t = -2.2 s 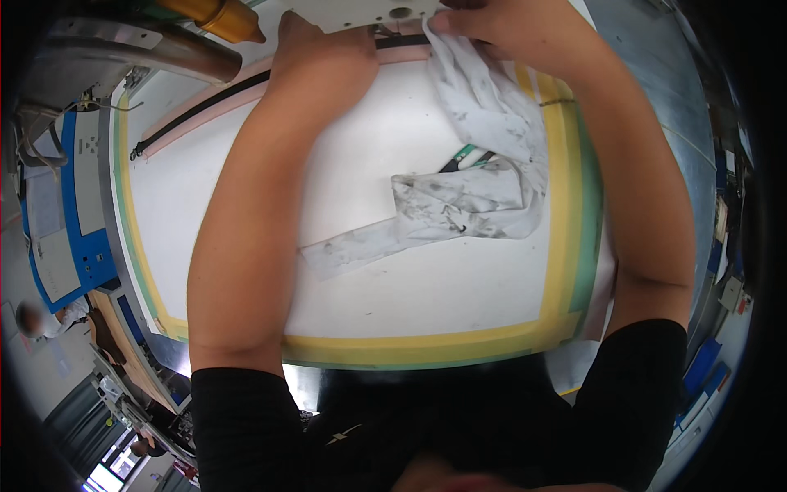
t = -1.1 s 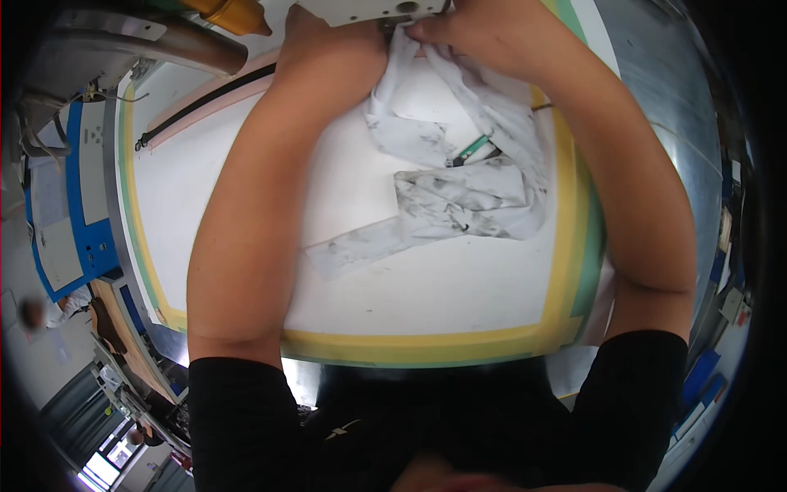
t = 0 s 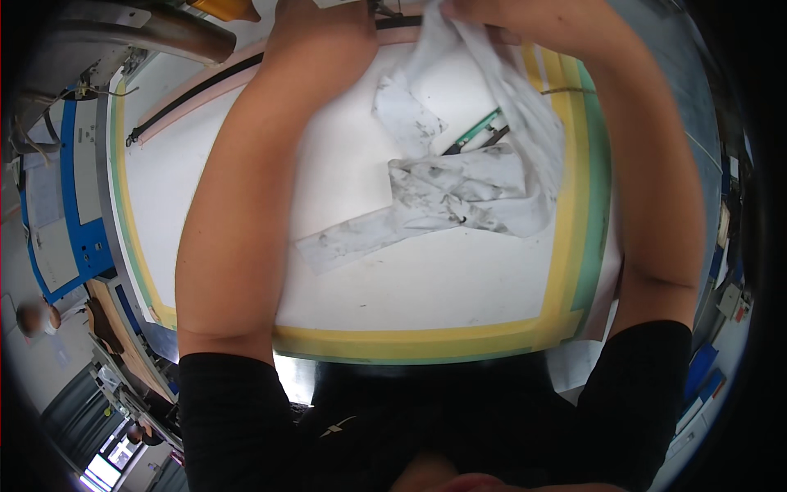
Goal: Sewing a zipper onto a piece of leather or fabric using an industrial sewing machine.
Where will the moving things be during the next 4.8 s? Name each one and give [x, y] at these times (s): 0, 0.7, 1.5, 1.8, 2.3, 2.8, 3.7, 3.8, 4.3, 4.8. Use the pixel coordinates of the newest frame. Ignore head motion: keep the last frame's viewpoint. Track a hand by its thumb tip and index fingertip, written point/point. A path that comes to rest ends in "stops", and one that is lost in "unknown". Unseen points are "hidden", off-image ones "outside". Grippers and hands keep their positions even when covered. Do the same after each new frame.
stained white cloth rag: [486, 175] [467, 173] [460, 169] [458, 171] [455, 175] [470, 155] hidden hidden outside [338, 215]
black leather strap with metal clasp: [252, 61] [252, 62] [256, 57] [253, 60] [249, 64] [279, 59] [290, 49] [294, 48] [285, 50] [292, 40]
left hand: [336, 26]/[330, 21] [341, 30]/[325, 17] [350, 14]/outside [348, 15]/[339, 2] [338, 21]/[324, 23] [360, 19]/[364, 5] [384, 9]/outside [382, 12]/outside [417, 14]/outside [397, 13]/outside
right hand: [467, 16]/[466, 8] outside outside [432, 8]/outside [423, 8]/outside outside unknown

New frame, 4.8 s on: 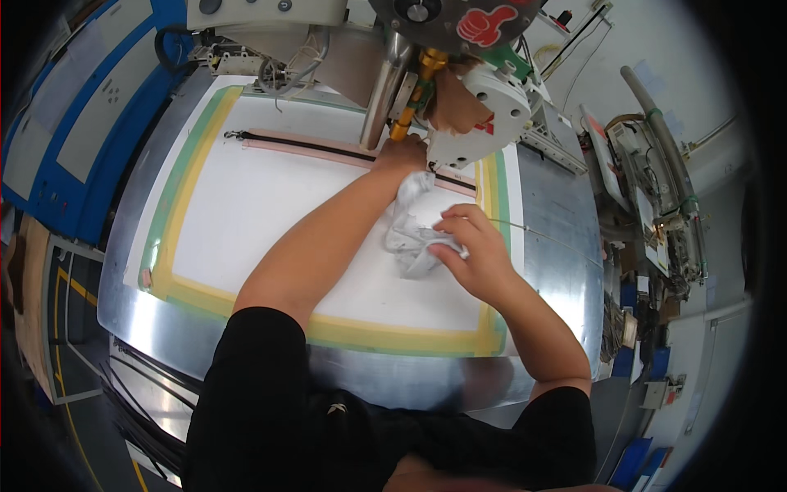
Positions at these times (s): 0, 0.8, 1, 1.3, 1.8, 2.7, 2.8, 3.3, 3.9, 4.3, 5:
stained white cloth rag: [414, 234] [490, 93] [462, 69] [461, 70] [467, 75] [483, 72] [483, 72] [483, 72] hidden hidden hidden
black leather strap with metal clasp: [350, 154] [350, 154] [350, 154] [350, 154] [350, 154] [350, 154] [350, 154] [350, 154] [357, 154] [355, 152] [436, 173]
green and black thread snips: [455, 231] [455, 231] [455, 231] [455, 231] [455, 231] [455, 231] [455, 231] [455, 231] [455, 231] [455, 231] [518, 248]
left hand: [424, 167]/[422, 155] [339, 197]/[339, 185] [344, 200]/[344, 191] [347, 201]/[348, 192] [352, 202]/[354, 195] [355, 207]/[355, 201] [355, 208]/[355, 201] [344, 204]/[338, 184] [251, 143]/[237, 124] [246, 140]/[224, 128] [355, 193]/[347, 175]
right hand: [441, 251]/[442, 227] [491, 125]/[499, 103] [477, 84]/[477, 64] [460, 94]/[466, 73] [479, 95]/[484, 67] [279, 37]/[315, 3] [291, 59]/[317, 26] [481, 220]/[483, 210] [466, 205]/[463, 190] [476, 204]/[462, 190] [525, 255]/[522, 238]

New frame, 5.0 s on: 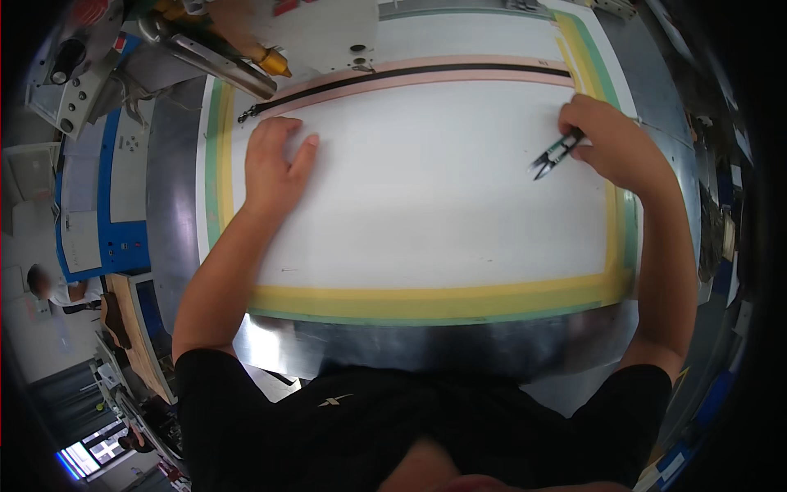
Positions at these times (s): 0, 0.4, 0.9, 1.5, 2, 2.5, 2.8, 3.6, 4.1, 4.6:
black leather strap with metal clasp: [412, 70] [469, 70] [396, 79] [409, 78] [449, 75] [445, 74] [399, 78] [422, 74] [438, 72] [439, 72]
green and black thread snips: [558, 151] [467, 204] [429, 219] stops
left hand: [314, 142]/[297, 126] [355, 137]/[342, 105] [361, 139]/[350, 106] [362, 140]/[353, 107] [359, 142]/[361, 96] [356, 138]/[361, 92] [356, 135]/[361, 97] [357, 127]/[365, 93] stops
right hand: [580, 155]/[569, 128] [502, 211]/[508, 196] [407, 73]/[399, 60] [373, 76]/[351, 63] [366, 59]/[348, 45] [374, 71]/[361, 53] [395, 80]/[384, 60] [391, 49]/[385, 44] [389, 33]/[381, 26] [352, 46]/[341, 32]

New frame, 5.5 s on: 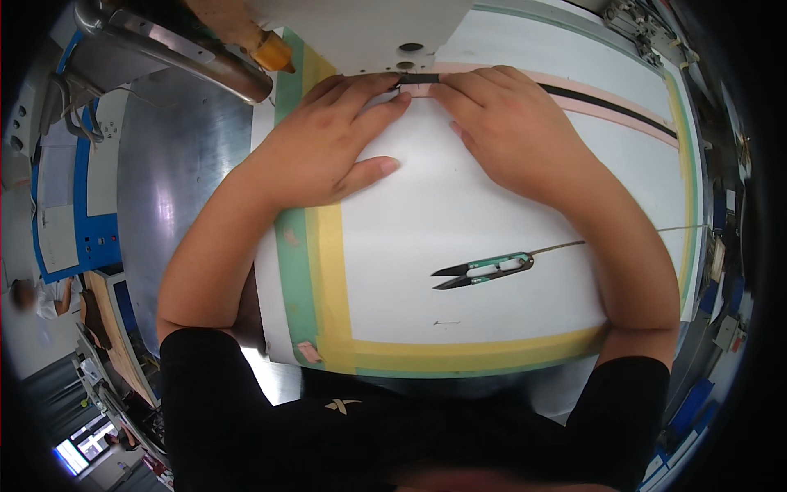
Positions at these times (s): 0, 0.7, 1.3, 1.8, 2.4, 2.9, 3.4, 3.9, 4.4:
black leather strap with metal clasp: [556, 91] [550, 96] [548, 94] [551, 94] [545, 87] [574, 94] [557, 90] [498, 80] [467, 77]
left hand: [388, 162]/[404, 104] [385, 162]/[399, 104] [384, 163]/[400, 105] [385, 162]/[401, 104] [385, 155]/[405, 88] [420, 150]/[412, 79] [447, 155]/[415, 77] [427, 154]/[388, 79] [461, 158]/[416, 76]
right hand: [472, 119]/[447, 93] [470, 122]/[446, 98] [460, 127]/[446, 101] [460, 128]/[447, 100] [456, 124]/[441, 95] [506, 135]/[508, 100] [493, 133]/[498, 101] [543, 137]/[548, 97] [546, 138]/[549, 101]

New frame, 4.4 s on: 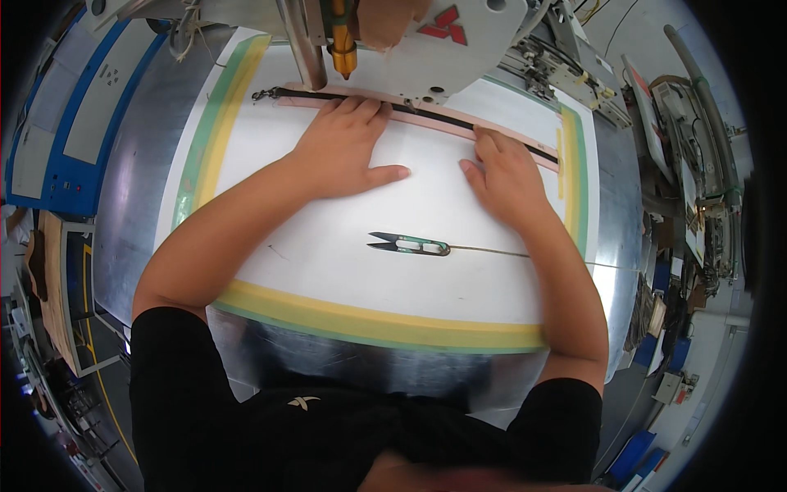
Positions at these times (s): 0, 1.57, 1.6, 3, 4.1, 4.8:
black leather strap with metal clasp: [418, 112] [332, 99] [333, 100] [295, 96] [257, 113] [250, 242]
green and black thread snips: [411, 245] [411, 245] [411, 245] [411, 245] [380, 229] [403, 132]
left hand: [400, 168]/[382, 104] [404, 178]/[395, 114] [405, 178]/[395, 114] [321, 145]/[319, 103] [118, 160]/[113, 175] [147, 346]/[156, 362]
right hand: [470, 165]/[479, 139] [464, 176]/[476, 152] [461, 175]/[474, 150] [439, 182]/[446, 157] [413, 237]/[404, 232] [416, 149]/[405, 127]

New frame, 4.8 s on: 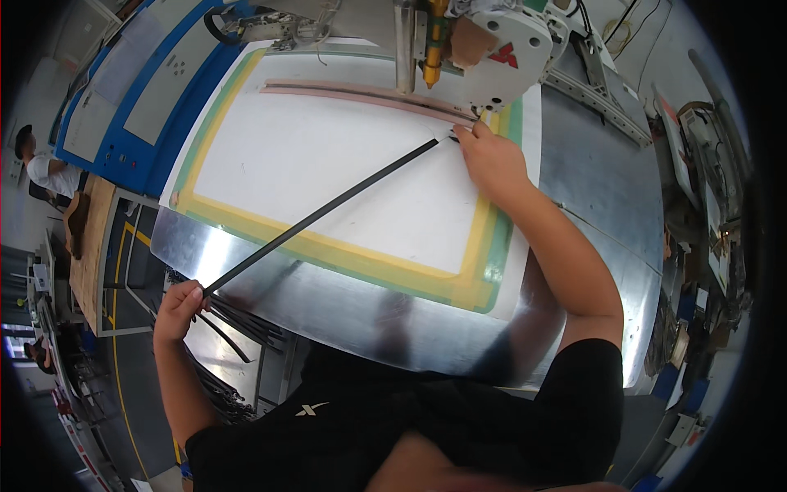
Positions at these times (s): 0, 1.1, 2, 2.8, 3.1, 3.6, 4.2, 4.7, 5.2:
black leather strap with metal clasp: [320, 213] [543, 258] [516, 256] [483, 214] [482, 216] [431, 211] [382, 204] stops
green and black thread snips: [456, 137] [616, 274] stops
left hand: [199, 289]/[202, 309] [449, 204]/[449, 202] [426, 169]/[431, 180] [337, 114]/[366, 125] [334, 115]/[359, 125] [318, 76]/[332, 76] [303, 47]/[304, 53] [280, 46]/[288, 51] [272, 43]/[287, 47]
right hand: [467, 148]/[458, 131] [588, 295]/[581, 277] [583, 326]/[580, 297] [574, 294]/[568, 259] [569, 294]/[563, 259] [496, 344]/[493, 337] [448, 353]/[436, 336] [450, 348]/[443, 336] [451, 346]/[445, 334]

